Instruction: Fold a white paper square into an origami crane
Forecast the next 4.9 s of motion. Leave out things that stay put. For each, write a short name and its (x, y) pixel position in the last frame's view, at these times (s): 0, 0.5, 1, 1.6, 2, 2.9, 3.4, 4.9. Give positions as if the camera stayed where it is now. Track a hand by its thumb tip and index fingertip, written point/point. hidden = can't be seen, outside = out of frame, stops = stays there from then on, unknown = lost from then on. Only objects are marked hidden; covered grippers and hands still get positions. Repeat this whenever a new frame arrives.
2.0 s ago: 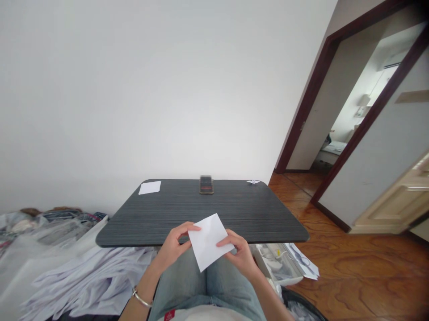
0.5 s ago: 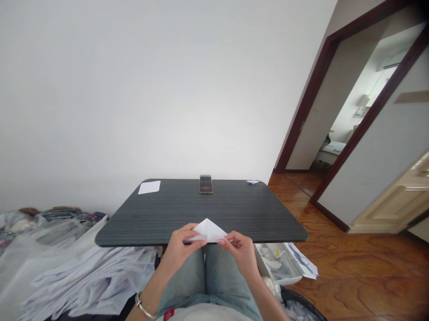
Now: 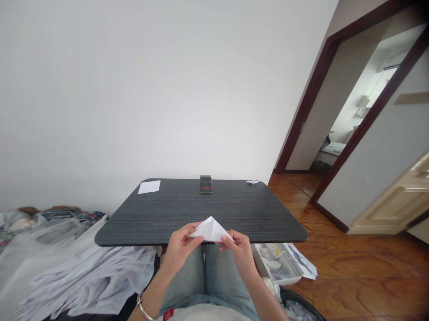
white origami paper: (210, 231) (210, 232) (209, 235) (209, 237) (209, 237) (206, 245) (210, 237) (211, 237)
left hand: (203, 237)/(204, 237) (206, 243)/(201, 238) (208, 244)/(210, 245) (210, 246)/(211, 252) (207, 251)/(211, 252) (206, 235)/(197, 244) (205, 233)/(200, 243) (210, 232)/(207, 241)
right hand: (221, 236)/(221, 245) (220, 239)/(225, 249) (214, 246)/(218, 253) (216, 243)/(220, 252) (217, 243)/(223, 250) (216, 241)/(219, 242) (210, 243)/(207, 239) (209, 242)/(210, 240)

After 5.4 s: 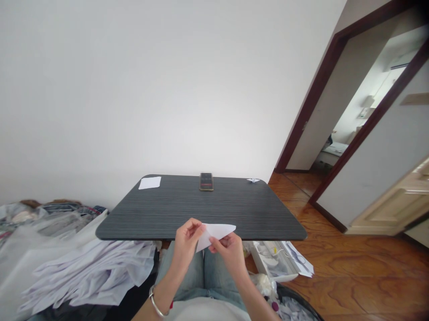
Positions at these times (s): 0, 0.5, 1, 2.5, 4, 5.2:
left hand: (206, 225)/(202, 231) (203, 225)/(198, 232) (204, 226)/(202, 233) (203, 224)/(201, 221) (209, 233)/(205, 229) (208, 233)/(204, 228)
right hand: (209, 237)/(212, 234) (222, 231)/(228, 219) (221, 233)/(220, 237) (224, 227)/(223, 229) (224, 229)/(222, 228) (227, 226)/(224, 230)

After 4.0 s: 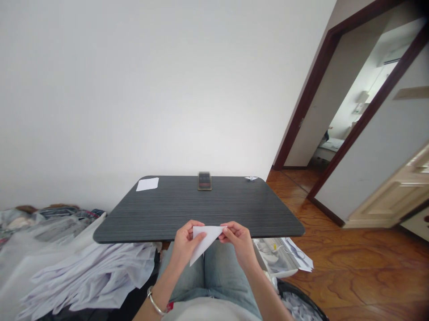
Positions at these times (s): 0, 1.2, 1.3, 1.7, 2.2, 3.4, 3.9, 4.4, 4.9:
white origami paper: (204, 238) (204, 238) (204, 238) (205, 239) (205, 239) (205, 240) (204, 239) (207, 241) (212, 227)
left hand: (208, 233)/(204, 229) (206, 232)/(203, 228) (206, 233)/(204, 228) (207, 233)/(205, 228) (208, 233)/(206, 227) (208, 234)/(207, 229) (208, 233)/(205, 226) (211, 237)/(209, 225) (205, 229)/(199, 220)
right hand: (222, 228)/(220, 227) (225, 225)/(223, 230) (225, 225)/(224, 229) (226, 224)/(225, 228) (230, 222)/(228, 230) (223, 225)/(222, 236) (221, 227)/(223, 235) (213, 240)/(217, 246) (217, 231)/(220, 239)

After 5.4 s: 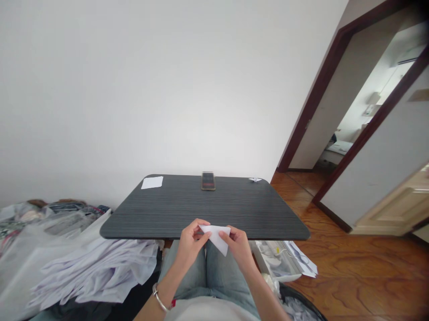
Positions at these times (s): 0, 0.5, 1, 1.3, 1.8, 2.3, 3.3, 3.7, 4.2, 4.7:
left hand: (211, 233)/(209, 227) (215, 234)/(206, 215) (214, 231)/(209, 221) (215, 233)/(212, 222) (223, 245)/(218, 226) (223, 249)/(224, 230) (212, 229)/(204, 222) (211, 226)/(202, 222) (210, 225)/(204, 217) (208, 223)/(205, 220)
right hand: (220, 232)/(222, 240) (220, 229)/(221, 237) (227, 227)/(225, 223) (228, 226)/(226, 229) (233, 222)/(232, 230) (229, 226)/(230, 226) (222, 232)/(220, 232) (222, 232)/(219, 230) stops

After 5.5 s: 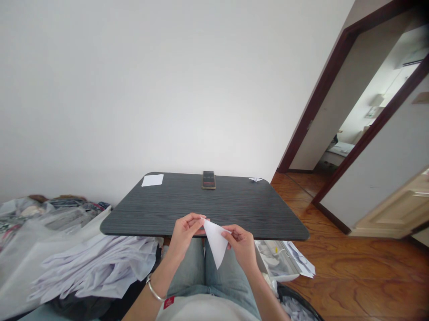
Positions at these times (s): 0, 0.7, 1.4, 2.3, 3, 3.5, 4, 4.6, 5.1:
white origami paper: (217, 240) (216, 240) (216, 238) (216, 241) (216, 241) (216, 241) (216, 241) (217, 242) (211, 233)
left hand: (206, 219)/(206, 218) (203, 217)/(205, 220) (205, 220)/(205, 217) (206, 222)/(204, 218) (198, 215)/(202, 219) (202, 218)/(198, 214) (197, 215)/(196, 211) (198, 216)/(196, 210) (208, 228)/(208, 224)
right hand: (222, 231)/(220, 230) (221, 231)/(219, 232) (223, 233)/(220, 232) (222, 231)/(220, 232) (222, 230)/(219, 232) (221, 231)/(218, 232) (222, 231)/(219, 232) (222, 230)/(219, 232) (214, 237)/(215, 222)

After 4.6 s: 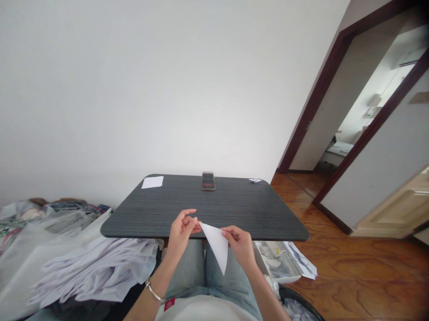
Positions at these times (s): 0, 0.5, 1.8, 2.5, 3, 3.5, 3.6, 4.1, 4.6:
white origami paper: (217, 243) (211, 234) (213, 222) stops
left hand: (198, 217)/(196, 211) (207, 230)/(208, 225) (212, 241)/(220, 231) (214, 243)/(220, 227) (216, 244)/(221, 229) (215, 240)/(219, 228) (214, 238)/(218, 228) (209, 231)/(211, 222) (207, 224)/(206, 221)
right hand: (222, 231)/(219, 233) (214, 239)/(215, 223) (218, 223)/(221, 230) (225, 221)/(227, 227) (228, 240)/(221, 229) (227, 235)/(224, 226) (228, 231)/(226, 223) (227, 226)/(227, 229) (226, 224)/(227, 228)

